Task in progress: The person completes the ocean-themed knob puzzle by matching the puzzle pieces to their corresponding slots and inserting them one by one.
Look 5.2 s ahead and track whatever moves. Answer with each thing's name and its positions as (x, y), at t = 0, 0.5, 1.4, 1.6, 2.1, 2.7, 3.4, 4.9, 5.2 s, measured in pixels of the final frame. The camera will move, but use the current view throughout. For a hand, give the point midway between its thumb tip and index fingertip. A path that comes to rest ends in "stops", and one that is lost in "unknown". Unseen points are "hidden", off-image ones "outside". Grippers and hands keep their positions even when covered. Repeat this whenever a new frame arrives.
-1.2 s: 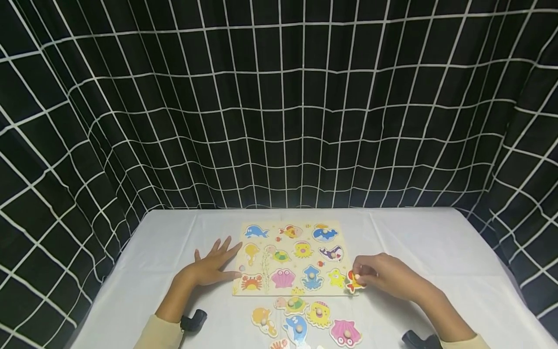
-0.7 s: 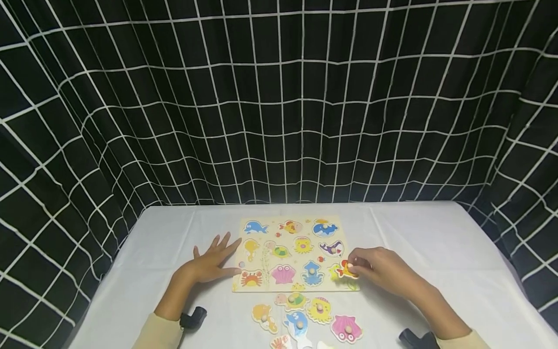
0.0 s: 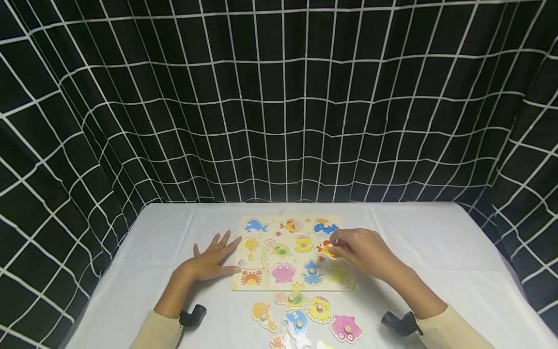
red and yellow fish puzzle piece: (329, 249) (307, 236) (291, 226) stops
right hand: (337, 242) (318, 228) (303, 218) (302, 217) (300, 218) (300, 219) (305, 234) (344, 289) (348, 309)

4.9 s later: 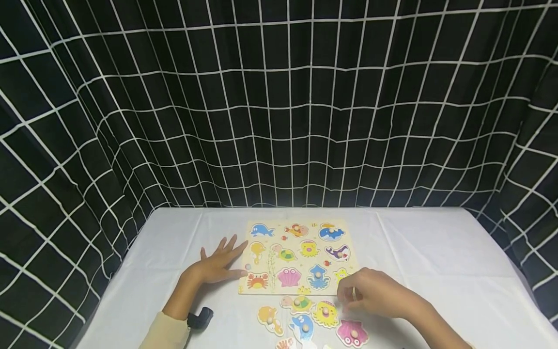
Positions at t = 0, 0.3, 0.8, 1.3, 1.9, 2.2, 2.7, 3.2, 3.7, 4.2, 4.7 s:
pink shell puzzle piece: (351, 334) (351, 334) (350, 334) (351, 329) (360, 310) (360, 307) (359, 308) (359, 308) (353, 308) (329, 305) (301, 285)
right hand: (349, 293) (354, 313) (361, 322) (365, 317) (365, 298) (365, 294) (365, 294) (363, 295) (359, 294) (339, 290) (315, 275)

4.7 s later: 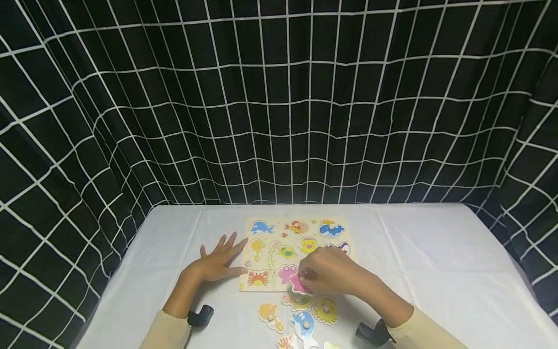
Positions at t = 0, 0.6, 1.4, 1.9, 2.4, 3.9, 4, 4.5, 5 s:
pink shell puzzle piece: (302, 282) (291, 274) stops
right hand: (315, 272) (304, 261) (299, 260) (298, 262) (301, 262) (335, 297) (334, 297) (332, 296) (336, 292)

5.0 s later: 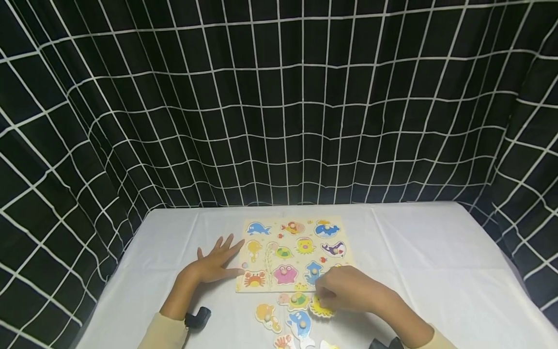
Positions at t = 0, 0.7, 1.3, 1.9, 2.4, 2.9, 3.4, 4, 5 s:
yellow octopus puzzle piece: (322, 305) (315, 271) (306, 247) stops
right hand: (331, 291) (328, 260) (317, 237) (313, 236) (311, 236) (312, 238) (311, 238) (313, 251) (308, 311)

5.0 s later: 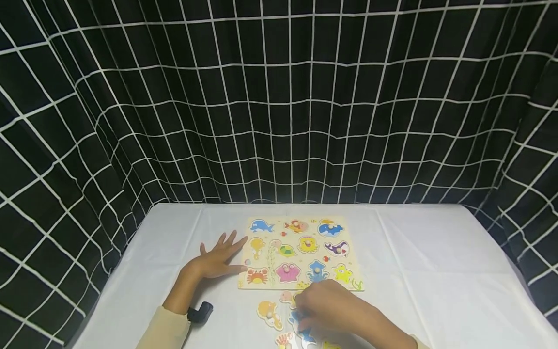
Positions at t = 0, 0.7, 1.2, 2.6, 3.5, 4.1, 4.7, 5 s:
light blue dolphin puzzle piece: (301, 323) (301, 322) (301, 322) (310, 313) (296, 262) (283, 232) (268, 225) (263, 225)
right hand: (311, 310) (313, 309) (313, 307) (322, 300) (307, 253) (294, 226) (279, 214) (277, 215)

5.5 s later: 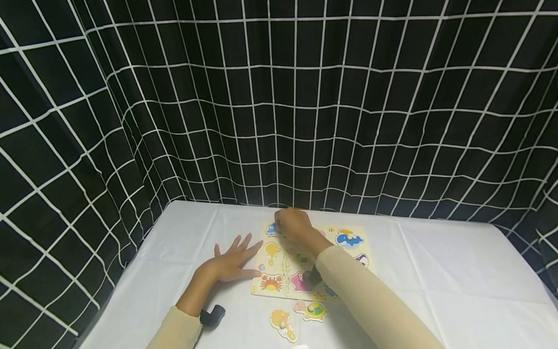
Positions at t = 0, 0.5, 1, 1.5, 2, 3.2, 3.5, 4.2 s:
right hand: (289, 220) (287, 221) (289, 219) (302, 226) (309, 243) (324, 295) (339, 329) outside

